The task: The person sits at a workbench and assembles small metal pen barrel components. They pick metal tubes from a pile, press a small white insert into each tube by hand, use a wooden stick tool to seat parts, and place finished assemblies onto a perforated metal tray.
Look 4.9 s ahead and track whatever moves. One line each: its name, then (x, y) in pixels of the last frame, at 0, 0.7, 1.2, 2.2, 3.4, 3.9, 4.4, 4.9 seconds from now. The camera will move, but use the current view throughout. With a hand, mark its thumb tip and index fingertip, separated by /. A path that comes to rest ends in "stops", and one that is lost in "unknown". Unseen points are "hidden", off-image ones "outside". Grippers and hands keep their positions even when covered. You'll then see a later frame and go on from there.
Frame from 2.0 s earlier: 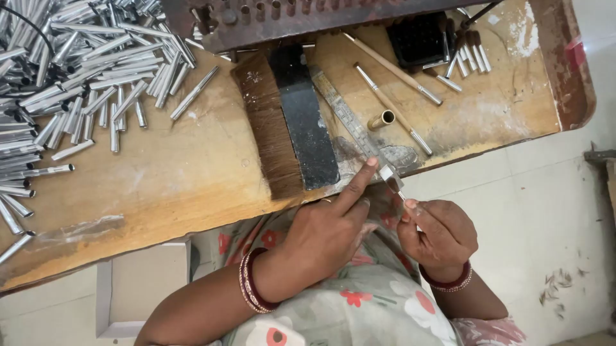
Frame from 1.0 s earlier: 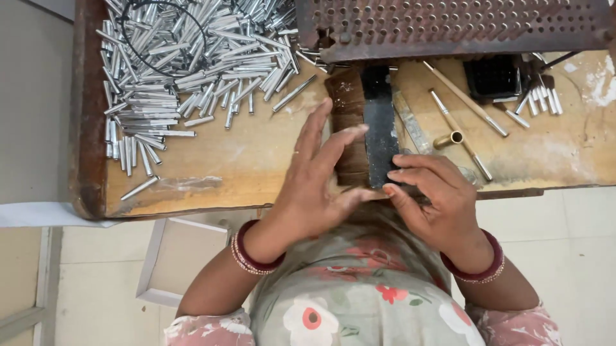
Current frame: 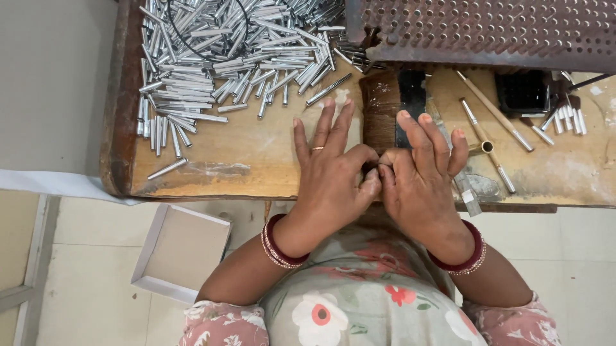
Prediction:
small brass cup: (482, 148) (482, 148) (482, 148) (482, 148) (527, 132) stops
short wooden stick with metal ends: (487, 145) (487, 145) (487, 145) (538, 126) (586, 121) stops
tuft of brown bristles: (373, 166) (432, 189) (499, 144) hidden hidden hidden (524, 142) (509, 196)
left hand: (372, 179)/(370, 161) (432, 196)/(426, 200) (482, 203)/(495, 144) (432, 182)/(438, 117) (362, 140)/(354, 133) (363, 146)/(353, 140) (440, 160)/(435, 133) (496, 187)/(485, 195)
right hand: (384, 165)/(390, 162) (429, 203)/(440, 188) (516, 140)/(516, 140) (514, 149)/(553, 129) (474, 136)/(496, 131) (492, 131)/(511, 122) (541, 139)/(532, 136) (529, 208)/(523, 186)

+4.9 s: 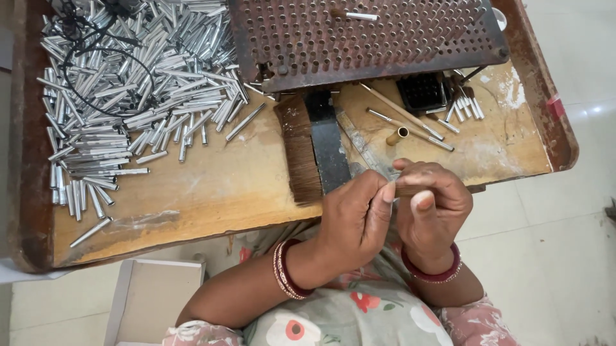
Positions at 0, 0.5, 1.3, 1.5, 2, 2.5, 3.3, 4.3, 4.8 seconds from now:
short wooden stick with metal ends: (410, 130) (410, 130) (410, 130) (410, 130) (410, 130) (410, 130) (410, 130) (385, 210) (367, 197)
tuft of brown bristles: (404, 190) (393, 194) (398, 195) (397, 201) (393, 213) (390, 215) (392, 218) (329, 183) (302, 169)
silver metal tube: hidden hidden (360, 185) (382, 202) (381, 211) (373, 213) (380, 218) (304, 170) (320, 178)
left hand: (389, 187)/(387, 194) (369, 186)/(366, 184) (336, 199)/(353, 174) (351, 210)/(369, 192) (350, 216)/(370, 203) (352, 215)/(360, 205) (362, 219)/(369, 213) (300, 175)/(304, 167) (320, 182)/(320, 180)
right hand: (419, 198)/(416, 178) (402, 193)/(408, 188) (414, 191)/(408, 185) (418, 199)/(408, 192) (402, 210)/(401, 204) (385, 241)/(395, 206) (392, 256)/(393, 197) (396, 209)/(406, 203) (387, 196)/(390, 193)

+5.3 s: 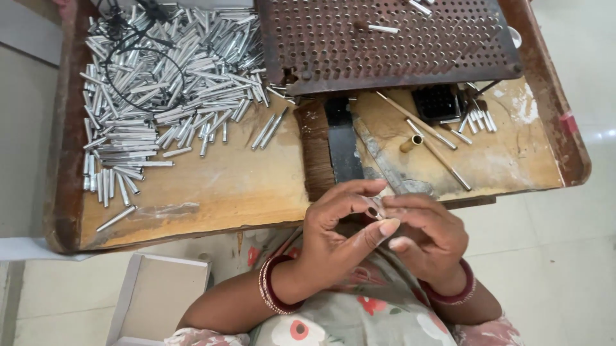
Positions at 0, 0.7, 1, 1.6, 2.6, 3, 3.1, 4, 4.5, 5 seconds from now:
tuft of brown bristles: (372, 212) hidden hidden (433, 207) (468, 142) hidden hidden hidden hidden hidden
silver metal tube: (382, 217) (384, 235) (390, 234) (436, 222) (482, 156) hidden hidden hidden hidden hidden
tuft of brown bristles: hidden hidden hidden hidden hidden hidden hidden hidden (339, 198) (379, 212)
left hand: (390, 224)/(378, 213) (365, 214)/(369, 219) (373, 223)/(378, 220) (394, 255)/(391, 235) unknown
right hand: (394, 230)/(397, 208) (384, 240)/(394, 229) (383, 239)/(393, 228) (431, 231)/(442, 222) (484, 161)/(491, 161) (507, 116)/(512, 108) (498, 121)/(510, 115) (336, 193)/(339, 192) (349, 193)/(354, 190) (383, 208)/(394, 207)

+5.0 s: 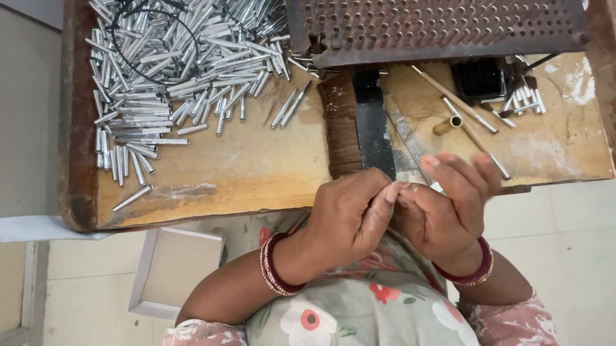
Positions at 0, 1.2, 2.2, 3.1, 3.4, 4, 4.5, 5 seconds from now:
small brass cup: (448, 125) hidden (471, 124) (465, 122) (451, 120) stops
tuft of brown bristles: (398, 195) hidden hidden hidden hidden (451, 175) (426, 180) (466, 178)
left hand: (396, 191)/(391, 197) (444, 131)/(476, 69) (329, 144)/(323, 142) (332, 153)/(327, 149) (334, 154)/(327, 149) (437, 176)/(434, 168) (420, 180)/(418, 186) (229, 95)/(233, 91)
right hand: (403, 191)/(414, 191) (455, 131)/(476, 106) (442, 124)/(456, 113) (439, 127)/(460, 114) (454, 112)/(462, 113) (474, 179)/(463, 173) (417, 189)/(431, 174) (485, 177)/(481, 173)

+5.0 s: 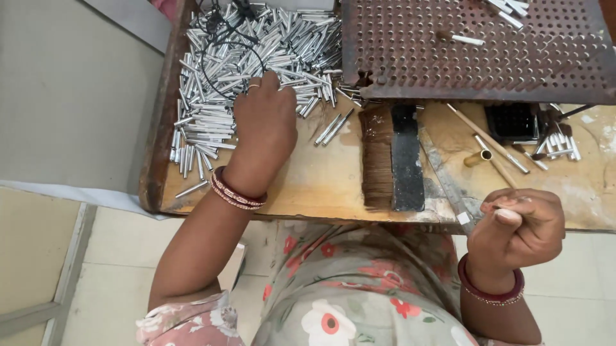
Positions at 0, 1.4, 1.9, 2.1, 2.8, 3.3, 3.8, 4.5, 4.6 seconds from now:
short wooden stick with metal ends: (500, 167) (500, 167) (500, 167) (500, 167) (500, 167) (503, 168) (451, 216) (502, 172) (493, 172)
tuft of brown bristles: (495, 209) hidden (454, 226) (452, 230) hidden hidden hidden (408, 200) (423, 213)
silver metal tube: hidden (438, 224) (433, 223) (437, 228) (418, 223) (396, 180) (399, 180) (422, 209) (437, 226)
left hand: (282, 111)/(286, 108) (418, 227)/(430, 213) (424, 227)/(426, 214) (429, 231)/(428, 217) (415, 212)/(423, 202) (390, 186)/(393, 177) (393, 184)/(397, 176) (420, 211)/(419, 206) (434, 226)/(432, 220)
right hand: (514, 208)/(510, 206) (439, 239)/(455, 214) (454, 269)/(470, 207) (459, 289)/(467, 210) (430, 227)/(437, 217) (504, 176)/(518, 174) (453, 219)/(467, 218) (502, 189)/(510, 180) (452, 225)/(466, 210)

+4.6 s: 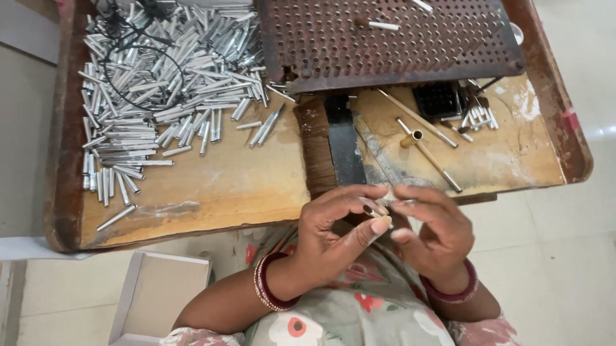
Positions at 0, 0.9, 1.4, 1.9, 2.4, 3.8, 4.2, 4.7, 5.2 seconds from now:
tuft of brown bristles: (368, 210) (377, 214) (381, 216) (420, 210) (417, 209) hidden hidden hidden hidden
silver metal tube: (382, 220) (381, 238) (389, 229) (428, 222) (427, 218) hidden hidden hidden hidden
tuft of brown bristles: hidden hidden hidden hidden hidden (327, 195) (339, 195) (375, 213) (434, 143)
left hand: (379, 221)/(377, 215) (359, 216)/(364, 220) (386, 237)/(384, 231) (397, 263)/(393, 238) (397, 265)/(386, 240) (318, 210)/(319, 186) (322, 204)/(323, 194) (369, 215)/(364, 220) (408, 230)/(402, 191)
right hand: (397, 216)/(408, 200) (384, 246)/(395, 236) (384, 249)/(397, 241) (437, 226)/(436, 220) (443, 222)/(440, 215) (336, 196)/(342, 191) (353, 192)/(358, 188) (374, 225)/(386, 208) (452, 142)/(451, 144)

